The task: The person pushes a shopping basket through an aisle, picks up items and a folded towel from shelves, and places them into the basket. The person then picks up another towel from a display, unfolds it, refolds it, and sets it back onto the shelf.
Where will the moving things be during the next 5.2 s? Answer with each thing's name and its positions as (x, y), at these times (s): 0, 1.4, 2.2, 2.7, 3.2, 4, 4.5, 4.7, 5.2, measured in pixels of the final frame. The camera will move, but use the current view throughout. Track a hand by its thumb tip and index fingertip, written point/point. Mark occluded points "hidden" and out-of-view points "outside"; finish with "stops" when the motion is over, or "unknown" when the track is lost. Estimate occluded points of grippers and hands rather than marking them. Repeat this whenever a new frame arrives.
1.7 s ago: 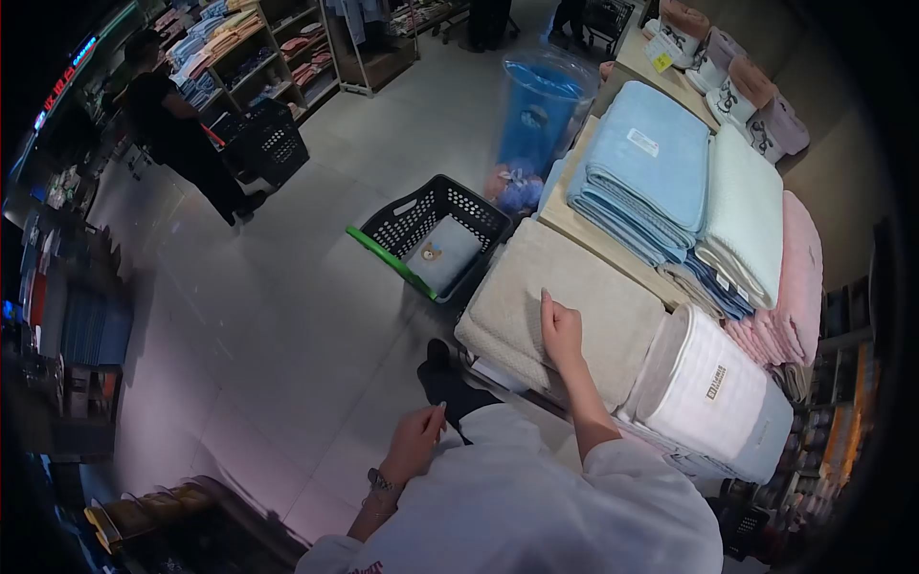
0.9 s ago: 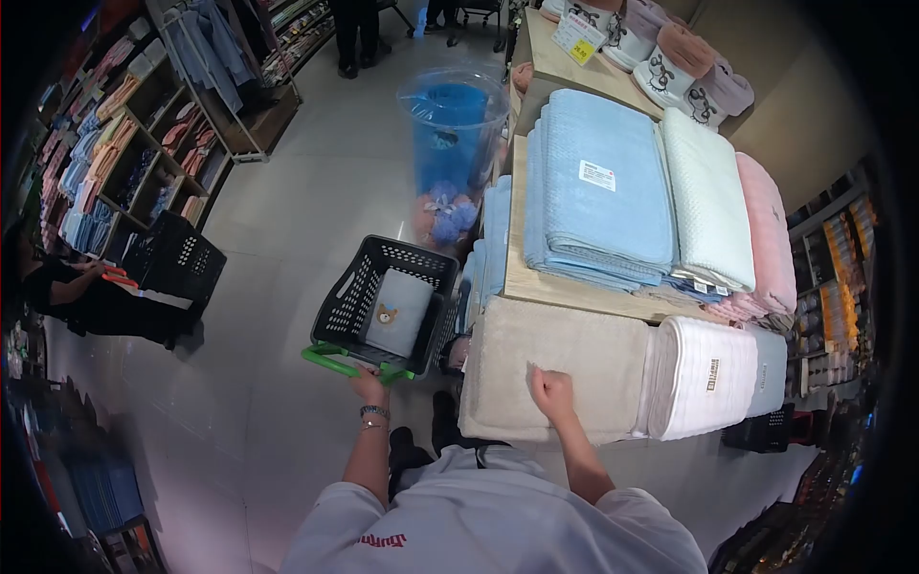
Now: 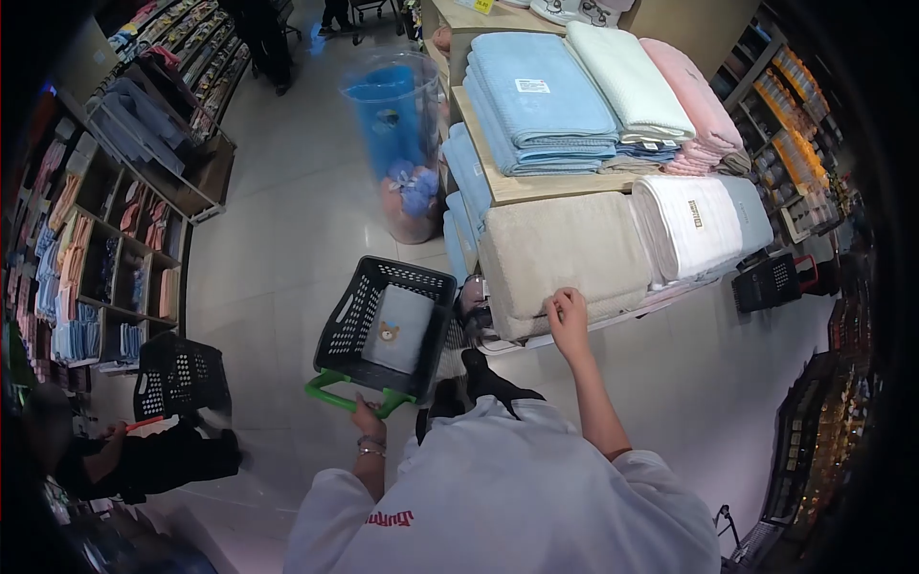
black shopping basket with green handle: (388, 329) (424, 445) (471, 485) (530, 458) (594, 439) (645, 408) (682, 380) (692, 369) (713, 344)
left hand: (357, 395)/(362, 401) (451, 497)/(457, 488) (499, 528)/(506, 524) (540, 509)/(543, 506) (573, 494)/(573, 492) (619, 431)/(618, 431) (676, 424)/(672, 413) (684, 401)/(680, 394) (715, 363)/(711, 359)
right hand: (550, 303)/(552, 306) (495, 507)/(477, 502) (541, 539)/(539, 534) (591, 524)/(589, 518) (623, 519)/(621, 512) (640, 471)/(640, 468) (676, 427)/(675, 428) (687, 411)/(686, 412) (715, 376)/(711, 376)

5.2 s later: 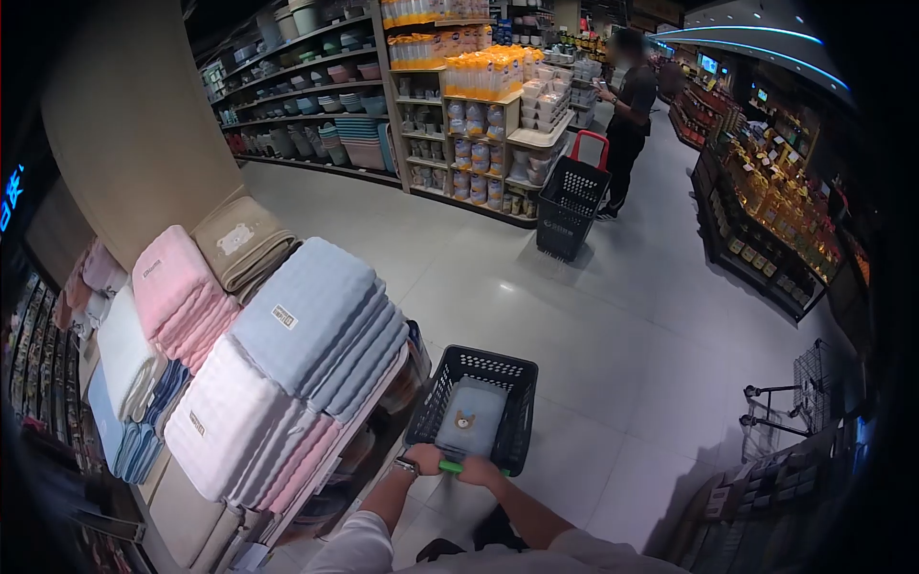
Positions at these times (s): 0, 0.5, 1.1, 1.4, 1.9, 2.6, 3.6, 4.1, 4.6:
black shopping basket with green handle: (474, 409) (487, 354) (476, 288) (467, 262) (441, 230) (397, 216) (371, 217) (360, 214) (357, 218)
left hand: (440, 467)/(436, 465) (461, 405)/(458, 403) (483, 331)/(481, 332) (483, 299)/(480, 301) (474, 256)/(471, 260) (440, 224)/(439, 229) (420, 224)/(418, 229) (322, 238)/(310, 238) (319, 265)/(300, 256)
right hand: (459, 476)/(465, 471) (480, 413)/(483, 410) (505, 336)/(509, 336) (503, 302)/(504, 302) (486, 247)/(486, 249) (447, 215)/(448, 216) (425, 221)/(428, 222) (405, 209)/(404, 212) (400, 211)/(400, 213)

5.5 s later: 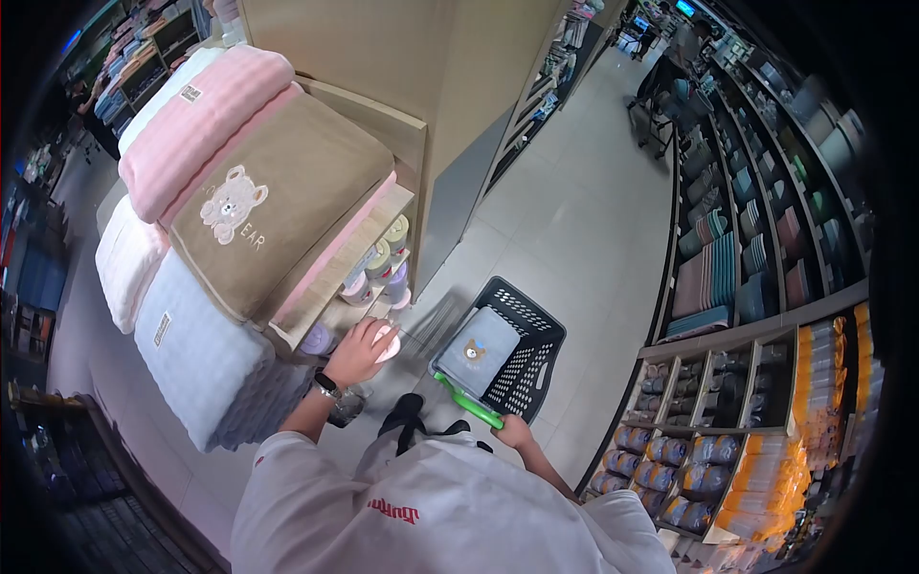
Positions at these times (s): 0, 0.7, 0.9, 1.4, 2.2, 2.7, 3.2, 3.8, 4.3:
black shopping basket with green handle: (498, 352) (511, 354) (512, 358) (514, 366) (470, 427) (439, 482) (410, 531) (387, 569) outside
small pink cylindrical container: (382, 343) (526, 348) (536, 365) (540, 372) (492, 439) (465, 485) (439, 534) (408, 566) outside
left hand: (379, 359)/(397, 328) (467, 419)/(470, 405) (476, 425)/(470, 414) (475, 433)/(470, 428) (426, 479)/(424, 473) (405, 528)/(403, 521) outside/(387, 572) outside outside
right hand: (493, 431)/(496, 428) (493, 433)/(494, 429) (492, 434)/(494, 430) (496, 443)/(496, 437) (446, 493)/(450, 490) (431, 536)/(435, 530) outside outside outside

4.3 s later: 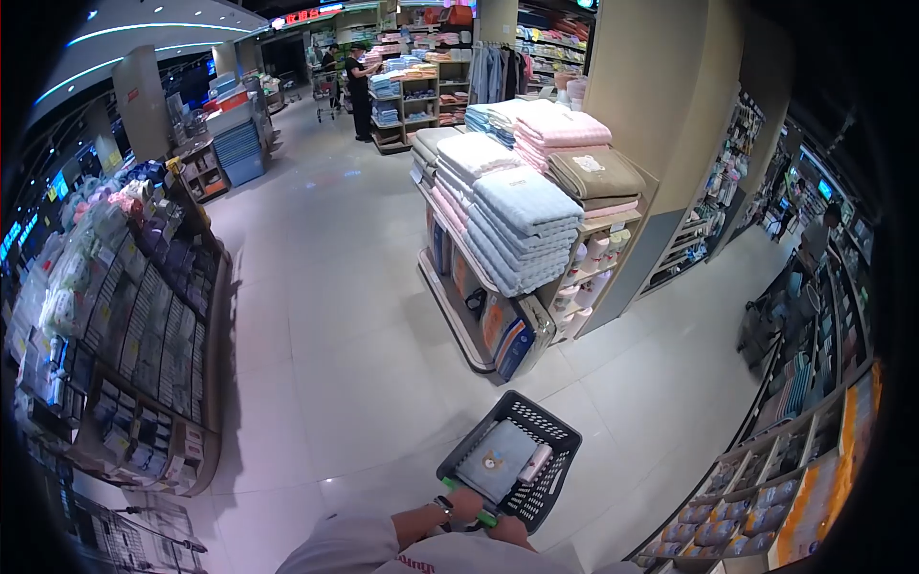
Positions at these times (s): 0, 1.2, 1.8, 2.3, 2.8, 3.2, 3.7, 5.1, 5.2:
black shopping basket with green handle: (511, 459) (480, 446) (458, 382) (432, 341) (416, 297) (402, 268) (384, 245) (365, 193) (362, 190)
small pink cylindrical container: (536, 462) (498, 431) (471, 370) (442, 331) (429, 287) (416, 259) (395, 239) (375, 186) (373, 183)
left hand: (472, 515)/(470, 511) (502, 514)/(496, 510) (477, 441)/(472, 440) (456, 394)/(451, 395) (432, 348)/(426, 348) (415, 310)/(409, 313) (396, 279)/(392, 283) (369, 215)/(367, 220) (365, 212)/(363, 217)
right hand: (488, 528)/(497, 528) (523, 502)/(523, 499) (500, 430)/(500, 428) (476, 381)/(480, 379) (448, 331)/(450, 331) (429, 298)/(431, 298) (409, 268)/(412, 270) (381, 208)/(382, 211) (376, 205)/(378, 208)

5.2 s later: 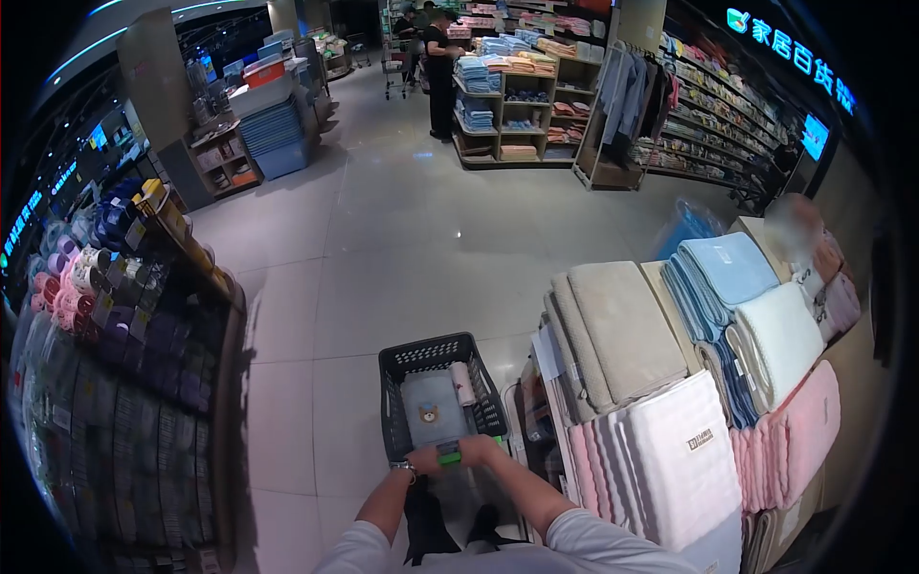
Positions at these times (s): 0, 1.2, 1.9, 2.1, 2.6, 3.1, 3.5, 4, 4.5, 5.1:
black shopping basket with green handle: (439, 396) (471, 269) (512, 233) (524, 231) (554, 228) (579, 223) (582, 226) (583, 237) stops
small pink cylindrical container: (462, 383) (500, 322) (533, 306) (540, 306) (559, 302) (577, 295) stops
left hand: (442, 470)/(436, 465) (422, 299)/(420, 297) (466, 251)/(467, 251) (477, 242)/(477, 242) (506, 232)/(506, 233) (530, 223)/(530, 223) stops
right hand: (464, 461)/(467, 455) (434, 312)/(439, 313) (478, 261)/(481, 266) (486, 252)/(489, 257) (514, 241)/(515, 247) (537, 232)/(539, 238) (535, 231)/(538, 234) (721, 209)/(726, 211) unknown

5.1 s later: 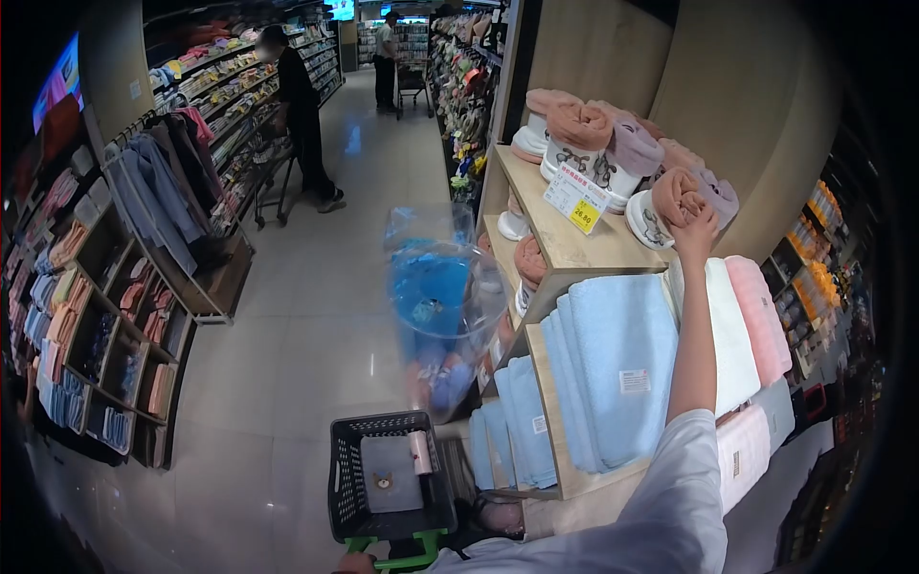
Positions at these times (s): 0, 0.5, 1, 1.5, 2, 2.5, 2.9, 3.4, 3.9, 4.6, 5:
black shopping basket with green handle: (391, 476) (385, 485) (370, 492) (369, 497) (371, 498) (373, 497) (375, 493) (374, 497) (376, 517) (385, 535) (397, 554)
small pink cylindrical container: (421, 452) (421, 452) (421, 452) (421, 452) (421, 452) (421, 452) (421, 452) (419, 457) (423, 471) (417, 476) (417, 484)
rolled salmon and white towel: (666, 208) (649, 281) (401, 510) (376, 521) (340, 501) (340, 501) (340, 501) (342, 505) (349, 530) (369, 554) (384, 572)
left hand: (375, 569)/(374, 564) (378, 568)/(374, 563) (378, 567)/(375, 562) (373, 568)/(370, 565) (373, 568)/(370, 564) (373, 568)/(371, 564) (375, 566)/(371, 560) (373, 564)/(370, 560) outside outside outside
right hand: (675, 218)/(700, 199) (680, 323)/(712, 285) (413, 517)/(429, 495) (383, 524)/(408, 511) (387, 562)/(401, 564) (395, 572)/(405, 568) (400, 566)/(406, 563) (402, 567)/(405, 560) outside outside outside

